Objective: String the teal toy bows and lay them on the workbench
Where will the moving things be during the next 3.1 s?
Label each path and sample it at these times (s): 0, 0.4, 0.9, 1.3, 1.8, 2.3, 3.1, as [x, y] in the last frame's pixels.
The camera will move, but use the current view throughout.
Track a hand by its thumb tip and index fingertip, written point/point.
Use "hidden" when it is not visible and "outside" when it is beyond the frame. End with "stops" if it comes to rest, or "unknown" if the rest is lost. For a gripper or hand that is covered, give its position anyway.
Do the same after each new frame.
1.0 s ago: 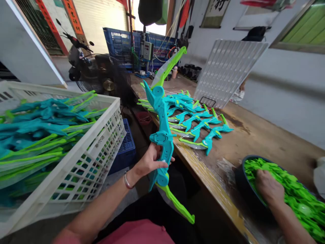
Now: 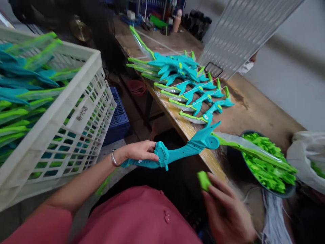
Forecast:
teal and green toy bow: [162, 155] [161, 161] [161, 160] [161, 159] [163, 160] [166, 162] [166, 162]
left hand: [160, 162]/[162, 157] [159, 170]/[157, 169] [159, 169]/[155, 167] [163, 164]/[158, 166] [165, 162]/[159, 164] [166, 168]/[162, 164] [166, 169]/[163, 163]

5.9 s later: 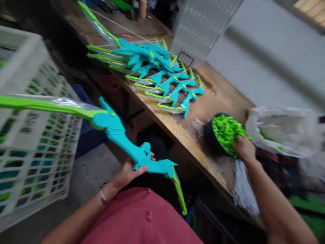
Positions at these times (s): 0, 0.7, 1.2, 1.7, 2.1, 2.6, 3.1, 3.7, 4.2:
teal and green toy bow: [143, 157] [144, 159] [144, 158] [143, 157] [145, 158] [145, 158] [149, 159] [151, 158] [153, 166]

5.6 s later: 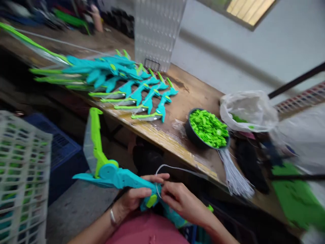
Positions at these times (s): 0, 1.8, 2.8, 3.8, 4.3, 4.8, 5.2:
teal and green toy bow: [151, 193] [115, 175] [128, 178] [125, 179] [145, 194] [148, 210] outside
small green plastic cap: [151, 201] [114, 181] [127, 183] [124, 184] [145, 201] [147, 217] hidden
white bowstring: [175, 168] [201, 158] [190, 151] [187, 158] [181, 163] [172, 171] [75, 213]
left hand: [148, 194]/[159, 181] [107, 171]/[111, 161] [123, 174]/[122, 168] [118, 176]/[123, 157] [62, 191]/[81, 175] [69, 170]/[90, 172] [41, 224]/[94, 218]
right hand: [163, 197]/[165, 203] [203, 161]/[202, 158] [190, 150]/[187, 151] [187, 158]/[187, 159] unknown

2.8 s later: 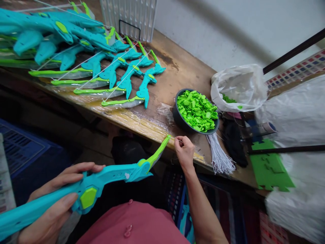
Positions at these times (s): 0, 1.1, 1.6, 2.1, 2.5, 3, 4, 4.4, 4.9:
teal and green toy bow: [90, 190] [87, 191] [123, 197] [116, 228] outside hidden hidden [63, 243] outside
small green plastic cap: [88, 197] [86, 199] [123, 205] [116, 237] hidden hidden hidden hidden outside
white bowstring: [177, 140] [173, 147] [166, 155] [152, 170] outside outside outside [26, 242] [72, 202]
left hand: [81, 186]/[81, 179] [76, 190]/[84, 162] [1, 217]/[34, 188] outside/[37, 188] outside outside unknown
right hand: [177, 139]/[174, 140] [174, 147]/[174, 148] unknown

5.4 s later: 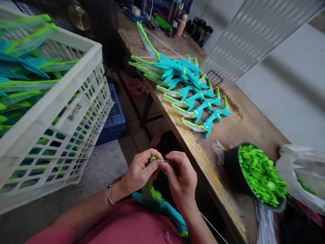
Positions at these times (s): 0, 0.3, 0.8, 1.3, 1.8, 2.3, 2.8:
teal and green toy bow: [179, 222] [178, 221] [177, 220] [175, 220] [174, 222] [181, 227] [186, 216]
white bowstring: [204, 218] [207, 222] [202, 215] [199, 215] [194, 210] [165, 179] [199, 192]
left hand: [163, 160]/[161, 163] [160, 161]/[161, 165] [162, 156]/[159, 164] [160, 158]/[158, 164] [160, 157]/[156, 165] [160, 157]/[156, 168] [158, 139]/[155, 149]
right hand: [164, 163]/[165, 163] [159, 162]/[164, 169] [166, 162]/[161, 164] [165, 161]/[159, 161] [168, 164]/[164, 164] [168, 169]/[165, 175] [174, 195]/[169, 205]

